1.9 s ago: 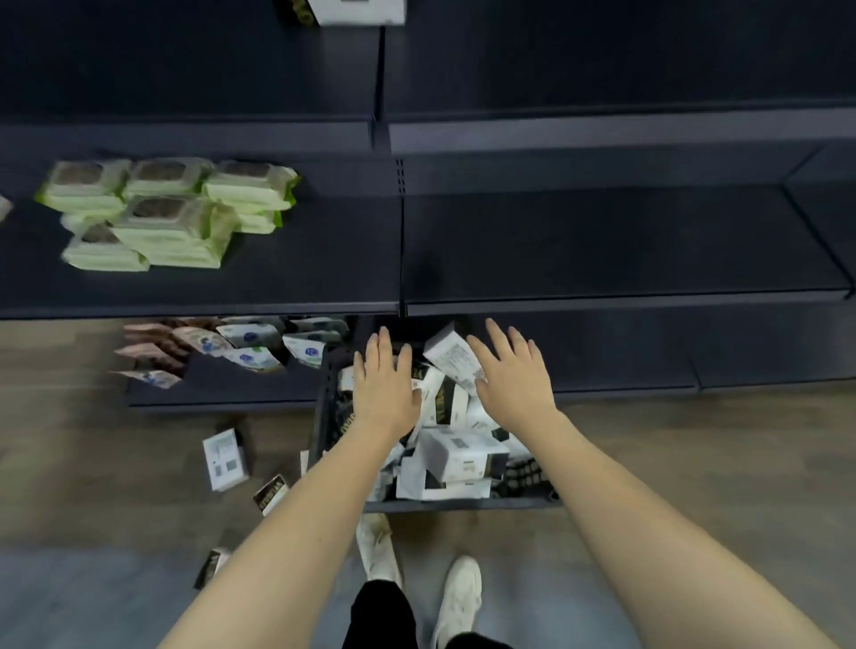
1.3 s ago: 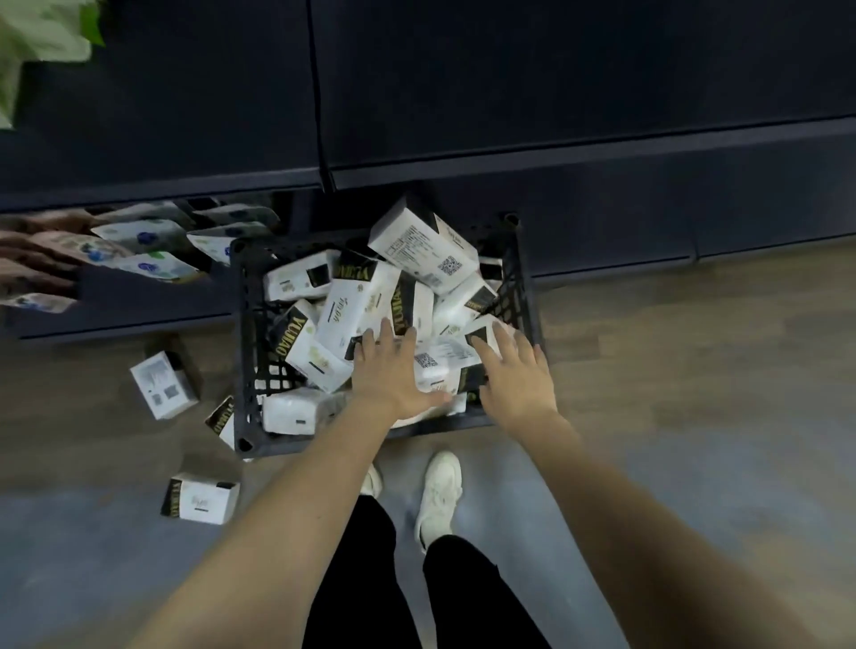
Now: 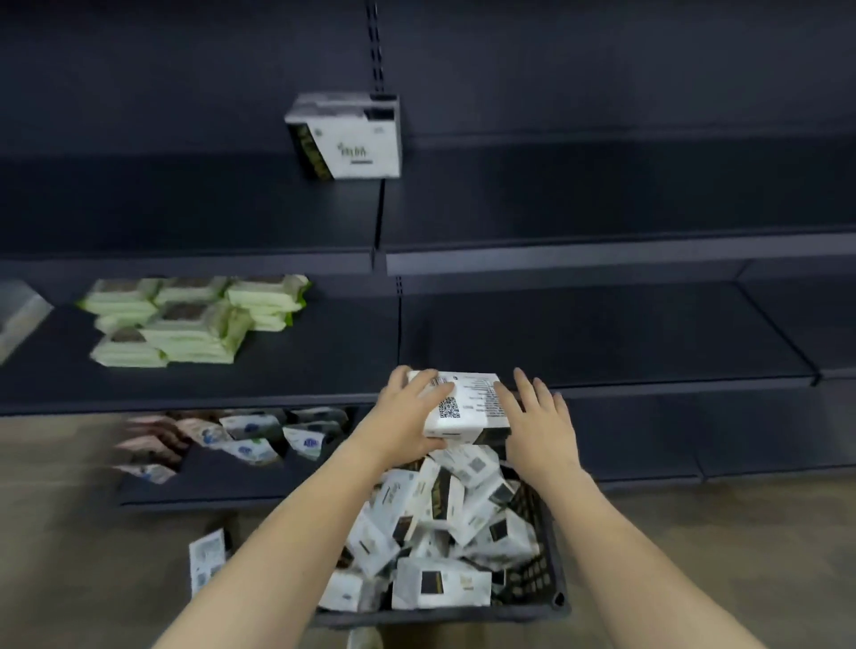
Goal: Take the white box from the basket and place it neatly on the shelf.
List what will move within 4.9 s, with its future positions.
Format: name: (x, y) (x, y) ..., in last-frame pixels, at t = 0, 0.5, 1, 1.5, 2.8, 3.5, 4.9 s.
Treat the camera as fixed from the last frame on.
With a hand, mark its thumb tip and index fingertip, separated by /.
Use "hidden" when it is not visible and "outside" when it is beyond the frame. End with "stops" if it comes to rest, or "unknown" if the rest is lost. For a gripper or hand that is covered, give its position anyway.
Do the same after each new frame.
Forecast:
white box with black and gold stripe: (461, 405) (415, 278) (350, 203) (330, 188) (311, 151) (309, 142) (311, 159)
left hand: (448, 438)/(451, 376) (392, 332)/(398, 254) (346, 247)/(342, 176) (333, 230)/(333, 174) (321, 194)/(312, 127) (310, 197)/(287, 142) (304, 189)/(287, 126)
right hand: (517, 431)/(501, 373) (489, 355)/(476, 276) (436, 267)/(411, 203) (404, 241)/(388, 178) (363, 184)/(366, 124) (351, 179)/(377, 130) (358, 199)/(340, 125)

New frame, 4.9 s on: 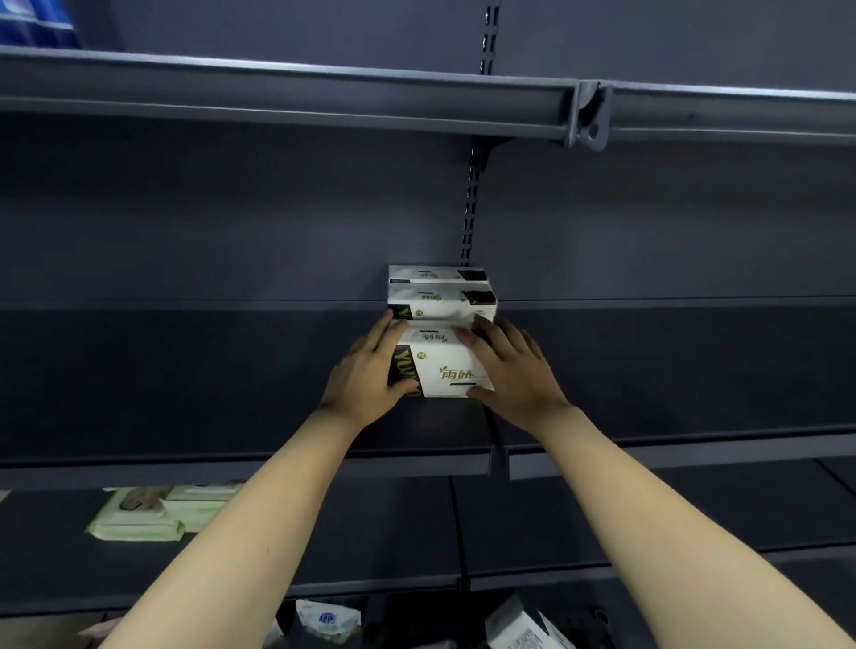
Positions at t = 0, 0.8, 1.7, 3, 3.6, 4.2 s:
white box with black and gold stripe: (439, 360) (436, 344) (428, 321) stops
left hand: (415, 380)/(401, 317) (414, 354)/(401, 295) (488, 598)/(474, 517) outside outside outside/(448, 634)
right hand: (471, 389)/(460, 320) (463, 358)/(455, 295) (562, 598)/(553, 516) outside outside outside

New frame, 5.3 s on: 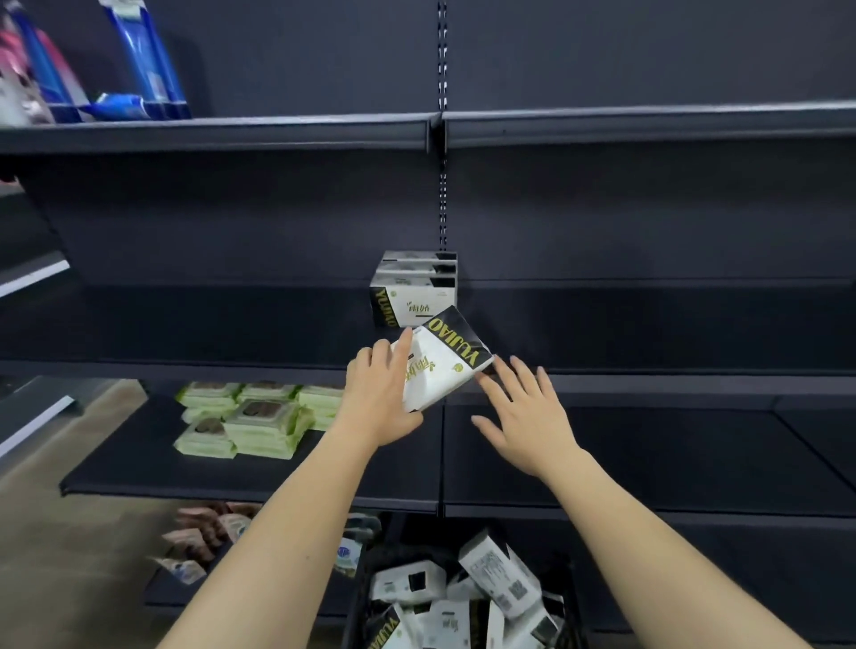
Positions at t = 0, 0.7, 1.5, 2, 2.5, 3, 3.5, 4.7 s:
white box with black and gold stripe: (439, 357) (450, 281) (427, 306) (403, 321) stops
left hand: (419, 405)/(403, 323) (438, 335)/(418, 260) (415, 342)/(381, 259) (391, 338)/(380, 292) (396, 324)/(386, 282) (397, 322)/(385, 276) (436, 425)/(428, 369) (485, 581)/(484, 532)
right hand: (476, 415)/(486, 383) (435, 306)/(457, 299) (429, 310)/(428, 269) (408, 331)/(408, 287) (416, 324)/(414, 282) (418, 327)/(418, 279) (469, 411)/(469, 367) (532, 605)/(527, 561)

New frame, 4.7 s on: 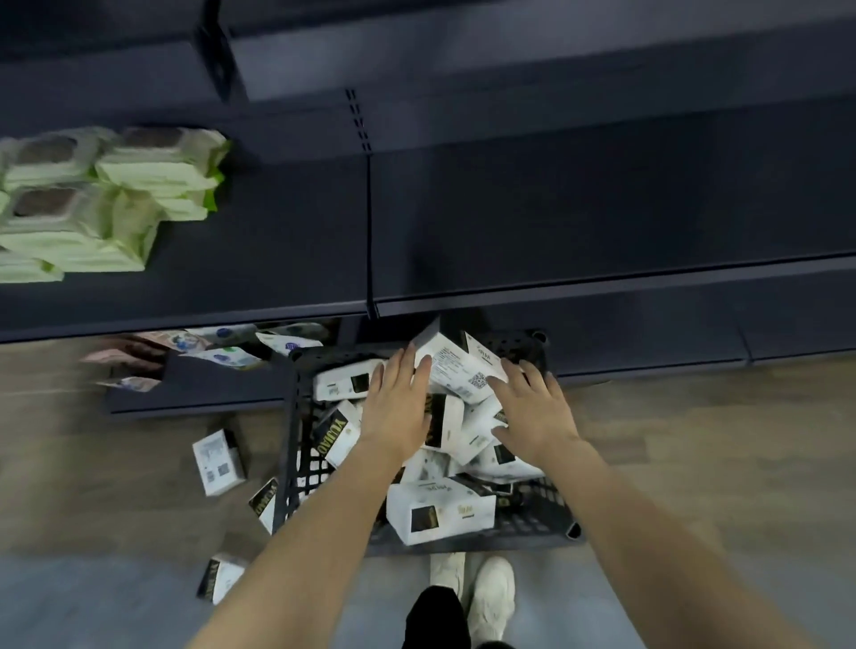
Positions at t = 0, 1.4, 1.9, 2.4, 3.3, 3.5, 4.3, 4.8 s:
white box with black and gold stripe: (452, 363) (459, 381) (461, 415) (478, 420) outside outside outside outside
left hand: (429, 402)/(426, 344) (423, 390)/(438, 354) (392, 444)/(411, 389) (367, 418)/(402, 386) (391, 41)/outside outside outside outside
right hand: (491, 419)/(488, 367) (496, 415)/(501, 360) (506, 432)/(516, 356) (517, 542)/(513, 330) unknown

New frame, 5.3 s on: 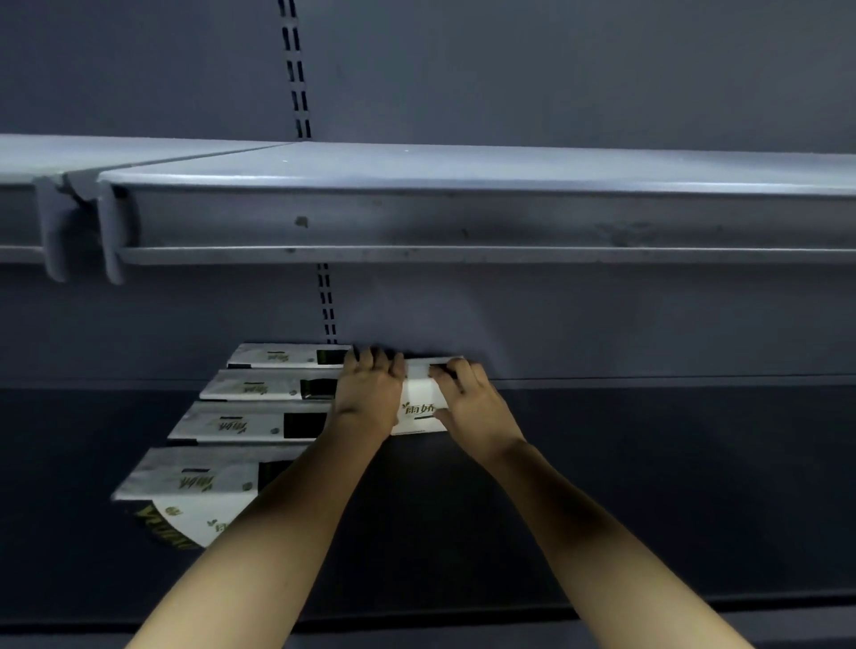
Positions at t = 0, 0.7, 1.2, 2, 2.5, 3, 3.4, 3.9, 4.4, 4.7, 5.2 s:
white box with black and gold stripe: (417, 395) (412, 381) (421, 379) (406, 376) stops
left hand: (394, 413)/(396, 343) (381, 390)/(384, 342) (407, 398)/(408, 341) outside outside outside outside outside outside outside outside
right hand: (441, 409)/(436, 362) (445, 410)/(433, 368) (440, 409)/(431, 350) outside outside outside outside outside outside outside outside

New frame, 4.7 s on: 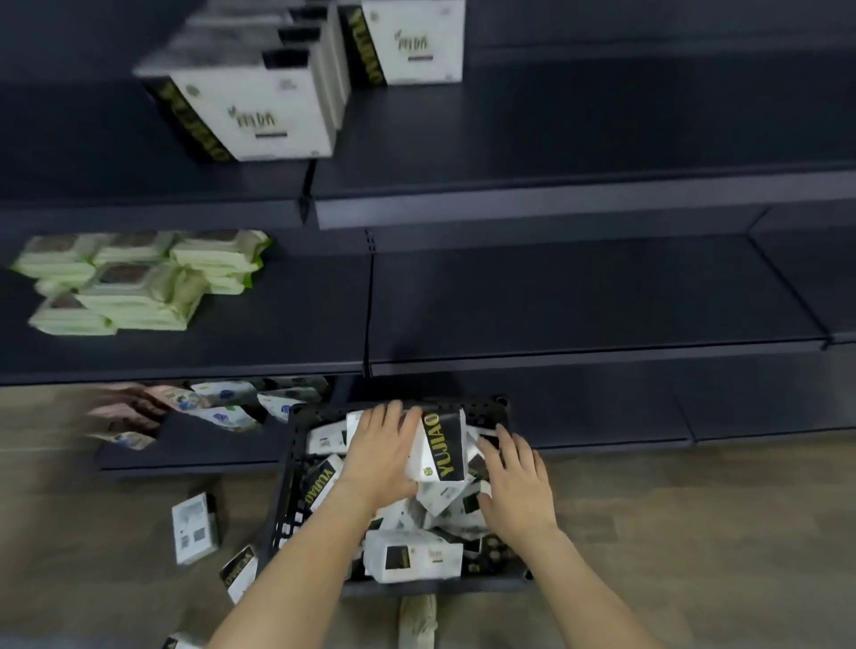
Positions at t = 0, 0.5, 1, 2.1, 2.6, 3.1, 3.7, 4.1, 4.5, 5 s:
white box with black and gold stripe: (413, 444) (460, 318) (499, 83) (467, 73) (452, 89) (463, 86) (472, 92) (476, 92) (444, 67) (409, 40)
left hand: (413, 502)/(406, 423) (457, 385)/(465, 266) (474, 174)/(515, 10) (459, 132)/(436, 2) (482, 68)/(402, 60) (469, 57)/(430, 101) (438, 115)/(424, 4) (461, 137)/(473, 20) (438, 98)/(453, 8) (398, 56)/outside
right hand: (485, 540)/(482, 468) (532, 435)/(537, 373) (587, 225)/(598, 170) (517, 112)/(534, 55) (517, 85)/(535, 57) (534, 53)/(533, 61) (490, 114)/(474, 72) (487, 98)/(502, 28) (467, 107)/(468, 12) (458, 65)/(437, 8)

